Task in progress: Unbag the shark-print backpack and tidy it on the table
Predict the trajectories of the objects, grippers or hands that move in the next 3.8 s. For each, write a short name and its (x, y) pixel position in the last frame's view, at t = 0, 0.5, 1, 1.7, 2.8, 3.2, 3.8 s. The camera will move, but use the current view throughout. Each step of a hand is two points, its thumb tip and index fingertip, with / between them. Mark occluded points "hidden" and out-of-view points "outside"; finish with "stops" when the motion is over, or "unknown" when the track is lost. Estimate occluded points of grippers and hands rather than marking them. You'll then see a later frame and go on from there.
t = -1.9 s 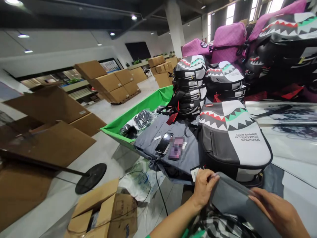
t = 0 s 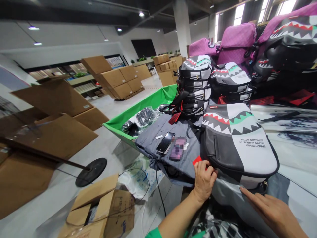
black and white shark-print backpack: (238, 143) (238, 143) (238, 143) (238, 143) (238, 143) (247, 138) (247, 137)
white tissue paper sheet: (232, 197) (237, 206) (256, 203) (249, 197) (244, 193) (254, 182) (267, 162)
left hand: (214, 169)/(213, 171) (246, 201)/(240, 192) (237, 196)/(243, 195) (245, 197)/(243, 195) (233, 195)/(228, 185) (232, 183)/(231, 168) (241, 165)/(240, 161)
right hand: (257, 201)/(241, 189) (257, 203)/(244, 191) (275, 188)/(271, 188) (265, 199)/(259, 191) (260, 189)/(255, 190) (277, 176)/(284, 174) (299, 166)/(295, 167)

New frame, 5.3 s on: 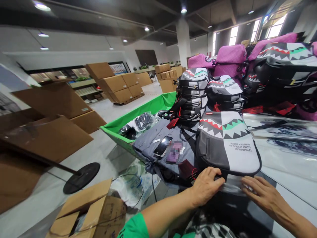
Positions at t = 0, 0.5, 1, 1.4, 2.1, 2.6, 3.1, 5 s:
white tissue paper sheet: (233, 184) (233, 188) (232, 189) (230, 191) (226, 191) (242, 192) (243, 192) (254, 191)
left hand: (220, 184)/(221, 180) (222, 188)/(219, 188) (218, 196)/(216, 191) (218, 195)/(215, 189) (214, 196)/(217, 196) (240, 195)/(231, 203) (243, 201)/(233, 199) (241, 192)/(244, 195)
right hand: (250, 186)/(241, 188) (244, 183)/(247, 192) (241, 182)/(247, 189) (242, 183)/(245, 188) (261, 205)/(249, 199) (255, 184)/(250, 189) (259, 182)/(257, 180) outside

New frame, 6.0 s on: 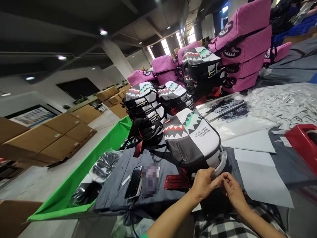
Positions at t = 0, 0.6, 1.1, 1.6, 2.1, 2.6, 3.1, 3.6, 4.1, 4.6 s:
black and white shark-print backpack: (192, 141) (193, 141) (193, 141) (193, 140) (193, 140) (195, 140) (203, 145) (191, 149) (185, 145) (185, 145)
white tissue paper sheet: (221, 165) (221, 163) (220, 163) (220, 163) (219, 163) (176, 190) stops
left hand: (222, 178)/(217, 179) (217, 174)/(221, 177) (217, 175)/(217, 163) (210, 185)/(217, 176) (205, 188)/(215, 181) (176, 150)/(173, 149) (178, 184)/(179, 179) (186, 170)/(185, 160) (194, 197)/(197, 187) (221, 195)/(212, 189)
right hand: (221, 176)/(220, 181) (216, 172)/(217, 172) (221, 174)/(224, 180) (224, 169)/(225, 163) (226, 160)/(229, 155) (219, 144)/(222, 147) (179, 172)/(179, 177) (217, 153)/(219, 151) (222, 179)/(220, 174) (247, 174)/(250, 177)

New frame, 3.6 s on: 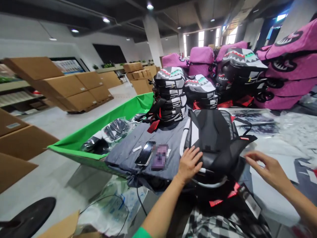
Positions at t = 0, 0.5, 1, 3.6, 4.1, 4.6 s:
black and white shark-print backpack: (212, 145) (206, 139) stops
white tissue paper sheet: hidden (275, 184) (275, 184) hidden hidden (228, 210)
left hand: (202, 162)/(203, 153) (206, 188)/(213, 181) (230, 198)/(220, 189) (220, 198)/(227, 195) (225, 188)/(214, 175) (210, 178)/(213, 187)
right hand: (246, 158)/(244, 157) (236, 184)/(231, 179) (262, 191)/(261, 196) (235, 213)/(230, 214) unknown

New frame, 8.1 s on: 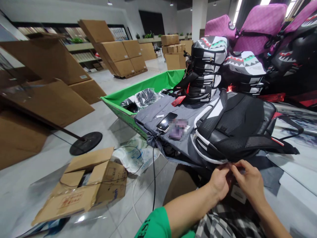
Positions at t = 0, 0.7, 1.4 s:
white tissue paper sheet: (233, 169) (252, 186) (254, 191)
left hand: (234, 167)/(234, 164) (235, 169)/(229, 166) (237, 170)/(230, 169)
right hand: (232, 164)/(234, 170) outside outside

